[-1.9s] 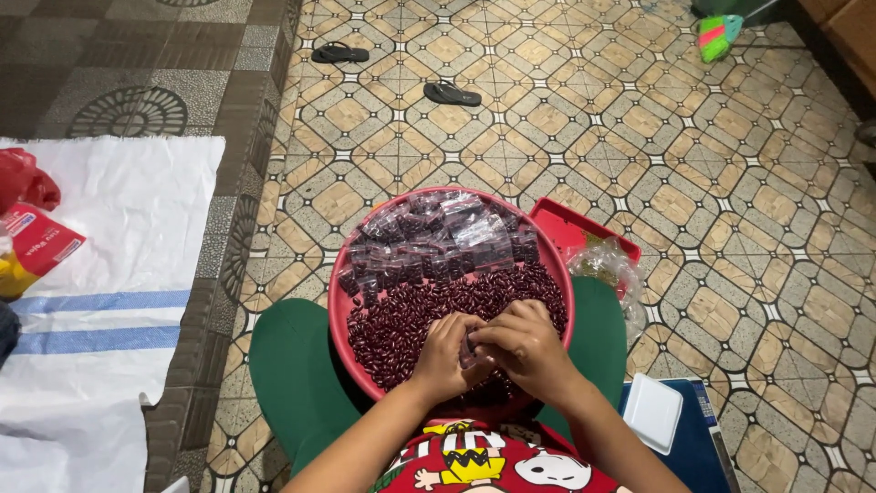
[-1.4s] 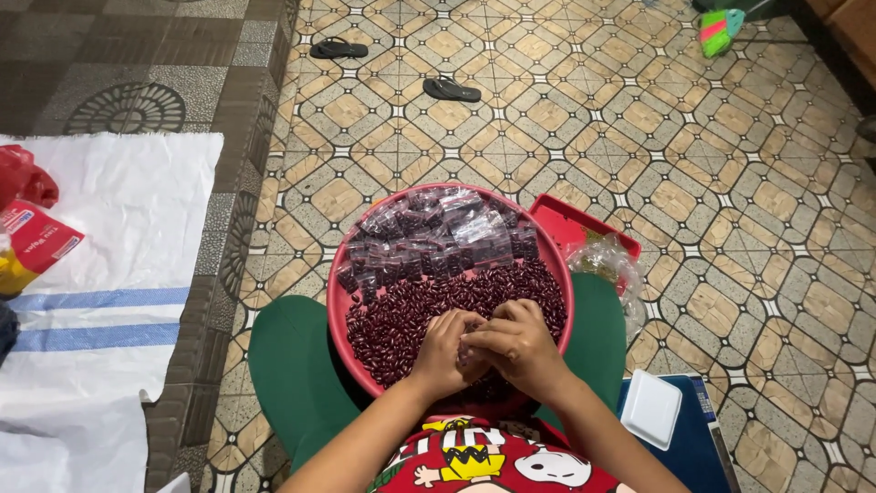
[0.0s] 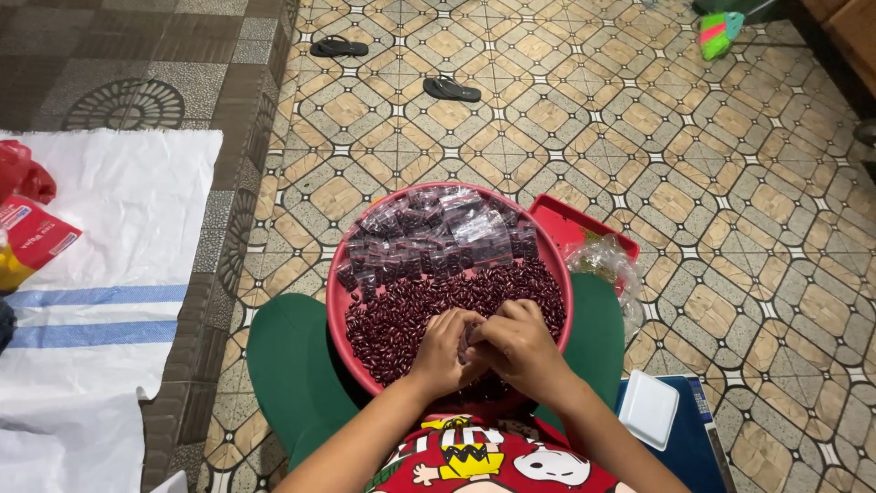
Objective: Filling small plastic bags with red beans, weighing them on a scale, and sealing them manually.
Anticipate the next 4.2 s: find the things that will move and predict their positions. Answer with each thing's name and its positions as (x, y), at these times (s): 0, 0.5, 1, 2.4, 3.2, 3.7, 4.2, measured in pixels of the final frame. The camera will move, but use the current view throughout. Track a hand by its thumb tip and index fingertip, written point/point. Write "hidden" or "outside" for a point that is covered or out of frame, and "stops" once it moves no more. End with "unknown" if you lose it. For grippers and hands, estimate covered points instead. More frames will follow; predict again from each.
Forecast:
small clear plastic bag: (467, 345) (473, 342) (472, 343) (466, 342) (469, 321) stops
left hand: (485, 356)/(483, 323) (494, 356)/(484, 324) (494, 357)/(482, 324) (492, 359)/(483, 324) (488, 327)/(475, 311) (495, 338)/(481, 300) (484, 346)/(477, 296)
right hand: (472, 346)/(471, 344) (489, 320)/(482, 306) (488, 326)/(485, 322) (476, 342)/(473, 337) (488, 342)/(490, 336) (501, 320)/(503, 312) (479, 321)/(484, 316)

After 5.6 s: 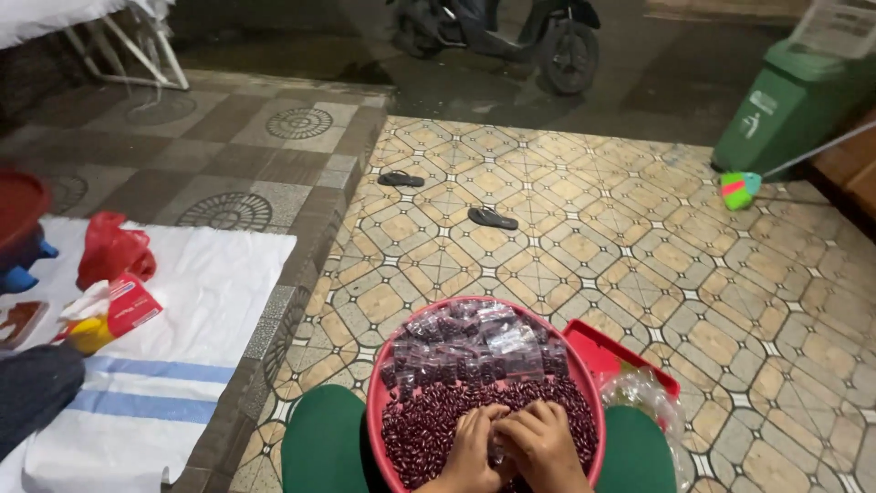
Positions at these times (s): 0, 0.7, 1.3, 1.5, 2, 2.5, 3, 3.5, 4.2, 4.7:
right hand: (491, 435)/(496, 428) (493, 438)/(494, 426) (525, 424)/(523, 407) (516, 439)/(517, 417) (517, 445)/(517, 438) (502, 438)/(498, 430) (508, 454)/(492, 436) (508, 451)/(497, 440) (521, 451)/(505, 419) (514, 452)/(517, 449)

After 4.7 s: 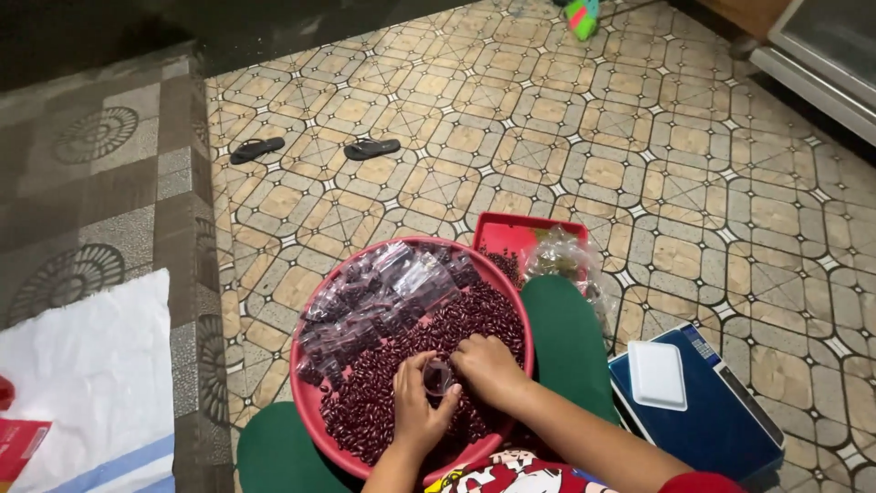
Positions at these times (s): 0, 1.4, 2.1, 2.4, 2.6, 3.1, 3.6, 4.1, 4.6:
right hand: (463, 371)/(464, 367) (455, 385)/(432, 384) (454, 385)/(434, 382) (452, 384)/(434, 382) (458, 382)/(437, 381) (455, 389)/(442, 390) (448, 389)/(427, 382) (450, 396)/(402, 372) (409, 397)/(389, 381)

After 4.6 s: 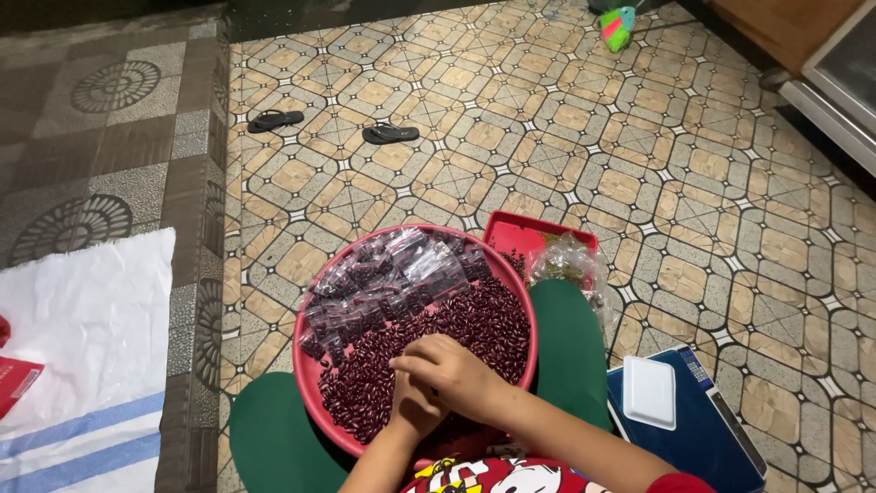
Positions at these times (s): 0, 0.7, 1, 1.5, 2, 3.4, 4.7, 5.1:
right hand: (410, 377)/(393, 359) (442, 335)/(453, 336) (445, 342)/(458, 345) (462, 333)/(455, 326) (446, 361)/(422, 344) (437, 365)/(436, 353) (464, 361)/(465, 361) (451, 341)/(445, 334)

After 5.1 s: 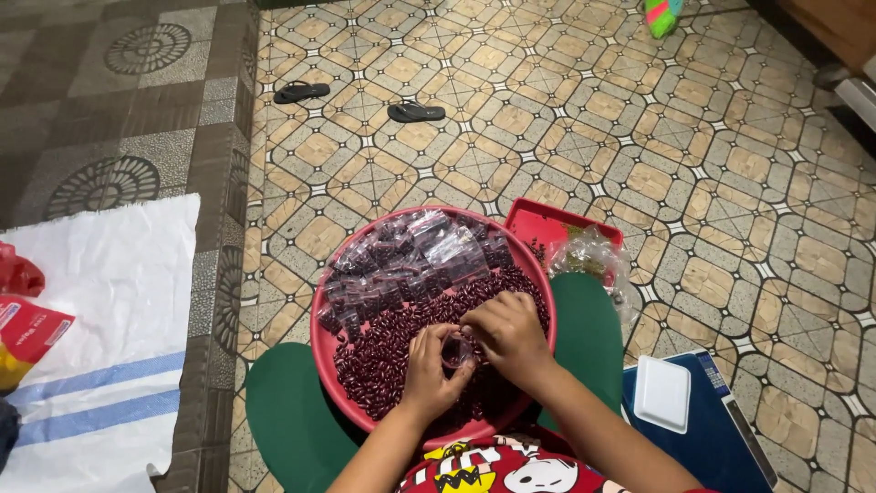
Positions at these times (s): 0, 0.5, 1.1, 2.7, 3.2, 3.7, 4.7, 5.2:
small clear plastic bag: (457, 352) (452, 359) (450, 357) hidden hidden (460, 362) (455, 367) (454, 371)
right hand: (470, 329)/(465, 322) (448, 353)/(447, 342) (454, 353)/(449, 339) unknown

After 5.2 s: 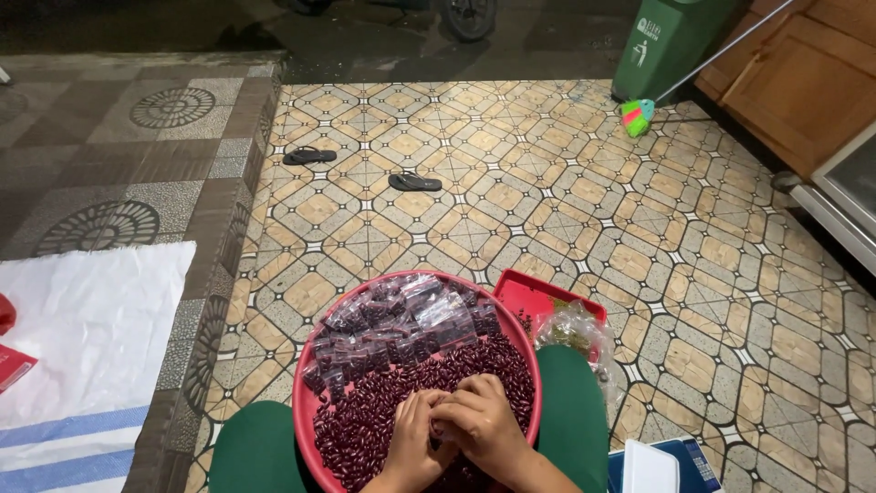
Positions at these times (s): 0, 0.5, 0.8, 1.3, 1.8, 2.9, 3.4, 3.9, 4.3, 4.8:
left hand: (460, 435)/(450, 404) (456, 428)/(449, 404) (455, 430)/(448, 402) (458, 426)/(445, 399) (458, 425)/(444, 398) (458, 432)/(445, 401) (453, 431)/(443, 400) (453, 431)/(443, 400) (447, 421)/(442, 399) (454, 426)/(441, 394)
right hand: (429, 422)/(431, 414) (432, 425)/(431, 419) (437, 421)/(434, 415) (462, 399)/(458, 391) (466, 412)/(463, 407) (434, 428)/(434, 418) (431, 428)/(435, 425) (436, 424)/(434, 419) (437, 420)/(436, 409) (470, 424)/(474, 420)

